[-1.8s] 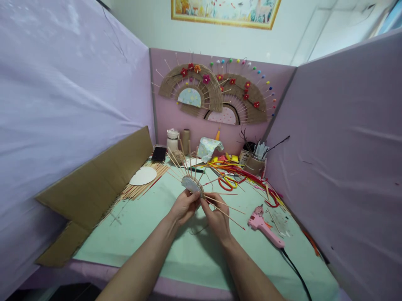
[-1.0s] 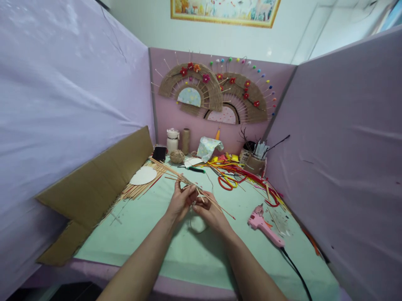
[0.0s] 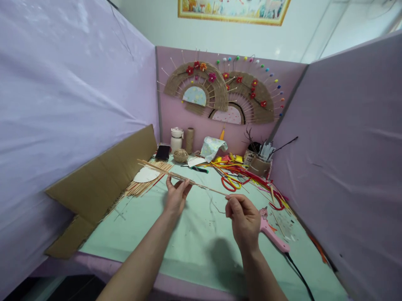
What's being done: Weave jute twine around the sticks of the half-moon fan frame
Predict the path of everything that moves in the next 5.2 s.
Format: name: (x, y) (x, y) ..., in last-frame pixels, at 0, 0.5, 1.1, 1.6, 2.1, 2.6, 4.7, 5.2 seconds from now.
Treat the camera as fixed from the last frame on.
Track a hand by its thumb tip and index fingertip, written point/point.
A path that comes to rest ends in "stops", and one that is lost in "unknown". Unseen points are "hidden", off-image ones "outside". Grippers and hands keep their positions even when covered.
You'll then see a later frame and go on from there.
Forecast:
half-moon fan frame with wooden sticks: (180, 178) (179, 178) (192, 184) (195, 186) (199, 186) (197, 185) hidden (203, 193)
strand of jute twine: (215, 192) (218, 204) (215, 193) (213, 196) (212, 198) (219, 192) (215, 194) (213, 207)
left hand: (188, 181)/(174, 173) (186, 179)/(172, 174) (196, 186)/(191, 181) (196, 186)/(193, 182) (198, 191)/(199, 184) (198, 192)/(199, 180) unknown
right hand: (232, 198)/(227, 199) (235, 201)/(234, 208) (225, 193)/(224, 197) (222, 196)/(221, 201) (220, 195)/(219, 202) (231, 186)/(231, 194) (228, 192)/(229, 195) (225, 189)/(225, 190)

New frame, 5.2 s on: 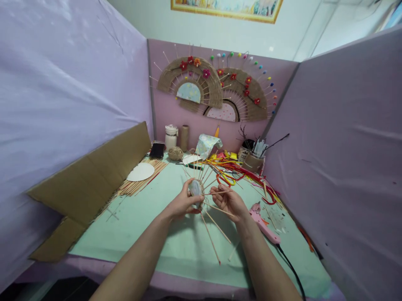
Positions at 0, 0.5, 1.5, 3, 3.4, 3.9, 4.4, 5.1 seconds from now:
half-moon fan frame with wooden sticks: (197, 190) (199, 191) (193, 186) (199, 185) (200, 186) (200, 186) (199, 186) (185, 177)
strand of jute twine: (208, 203) (207, 197) (204, 196) (203, 231) (203, 231) (203, 231) (203, 231) (215, 192)
left hand: (205, 197)/(196, 178) (201, 193)/(200, 182) (201, 188)/(190, 176) (201, 188)/(200, 181) (200, 189)/(201, 184) (201, 190)/(201, 183) (199, 189)/(200, 184) (187, 180)/(186, 176)
right hand: (220, 185)/(220, 187) (215, 187)/(216, 190) (203, 198)/(203, 199) (207, 194)/(209, 196) (209, 192)/(210, 193) (210, 192)/(211, 192) (210, 193)/(211, 193) (238, 181)/(239, 181)

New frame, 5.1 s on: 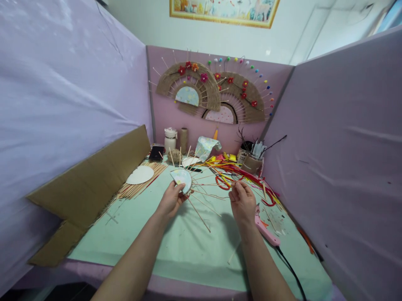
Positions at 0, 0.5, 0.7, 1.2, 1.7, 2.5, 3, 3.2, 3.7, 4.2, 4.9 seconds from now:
half-moon fan frame with wooden sticks: (183, 180) (201, 193) (204, 198) (199, 188) (198, 188) (185, 181) (198, 190) (201, 198) (198, 198) (196, 196) (189, 188)
strand of jute twine: (214, 194) (214, 191) (215, 193) (213, 185) (213, 186) (211, 186) (217, 187) (218, 189) (215, 187) stops
left hand: (186, 183)/(184, 179) (199, 199)/(203, 191) (201, 204)/(206, 195) (198, 194)/(200, 190) (197, 194)/(198, 190) (188, 186)/(188, 183) (197, 198)/(199, 196) (201, 205)/(204, 202) (196, 198)/(205, 198) (193, 192)/(203, 195) (190, 190)/(195, 184)
right hand: (236, 183)/(237, 183) (222, 186)/(224, 180) (219, 188)/(220, 180) (222, 186)/(224, 180) (223, 186)/(225, 180) (234, 185)/(234, 183) (229, 185)/(233, 182) (229, 184)/(232, 182) (224, 187)/(228, 182) (226, 185)/(229, 180) (242, 183)/(242, 181)

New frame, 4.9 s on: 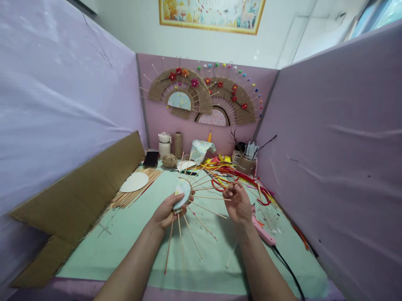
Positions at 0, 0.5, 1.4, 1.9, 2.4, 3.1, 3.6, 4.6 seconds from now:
half-moon fan frame with wooden sticks: (183, 193) (187, 197) (189, 205) (192, 218) (191, 215) (188, 210) (188, 214) (188, 224)
strand of jute twine: (209, 189) (214, 190) (205, 190) (205, 199) (210, 196) (216, 193) (216, 193) (197, 193)
left hand: (184, 195)/(189, 189) (188, 200)/(192, 195) (190, 200)/(198, 205) (196, 219)/(204, 210) (194, 216)/(201, 208) (192, 206)/(200, 202) (192, 212)/(199, 209) (188, 212)/(196, 214)
right hand: (235, 185)/(236, 184) (242, 184)/(241, 181) (220, 189)/(219, 181) (214, 192)/(213, 183) (226, 188)/(226, 182) (241, 188)/(242, 184) (234, 185)/(236, 182) (198, 182)/(196, 182)

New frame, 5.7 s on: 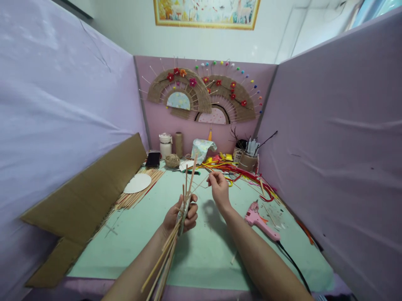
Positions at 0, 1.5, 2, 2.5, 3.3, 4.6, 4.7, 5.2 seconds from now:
half-moon fan frame with wooden sticks: (183, 216) (192, 224) (192, 225) (193, 228) (195, 233) (196, 218) (194, 213) (189, 207)
strand of jute twine: (200, 184) (208, 185) (214, 183) (202, 195) (196, 193) (211, 182) (208, 184) (200, 195)
left hand: (183, 194)/(194, 200) (198, 213)/(201, 208) (199, 213)/(202, 207) unknown
right hand: (211, 174)/(211, 177) (219, 169)/(220, 168) (231, 167)/(232, 164) (202, 182)/(204, 180) (196, 185)/(198, 184) (223, 168)/(221, 171) (216, 172)/(216, 175) (203, 198)/(206, 200)

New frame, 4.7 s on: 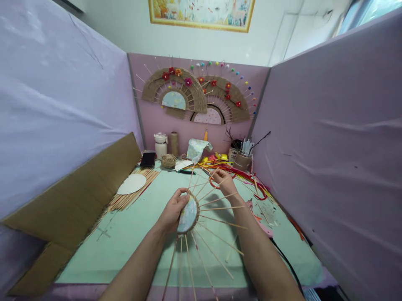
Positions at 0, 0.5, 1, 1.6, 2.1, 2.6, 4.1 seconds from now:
half-moon fan frame with wooden sticks: (190, 213) (184, 207) (182, 207) (181, 207) (183, 212) (184, 216) (173, 203)
strand of jute twine: (203, 184) (196, 195) (198, 186) (196, 188) (199, 182) (204, 183) (185, 204)
left hand: (190, 195)/(189, 193) (180, 189)/(176, 185) (178, 189)/(176, 182) (177, 188)/(174, 183) (186, 193)/(184, 189) (189, 198)/(187, 194) (163, 185)/(161, 181)
right hand: (212, 172)/(211, 175) (198, 198)/(202, 200) (205, 181)/(207, 185) (204, 183)/(207, 189) (215, 172)/(214, 169) (218, 168)/(215, 169) (189, 206)/(186, 207)

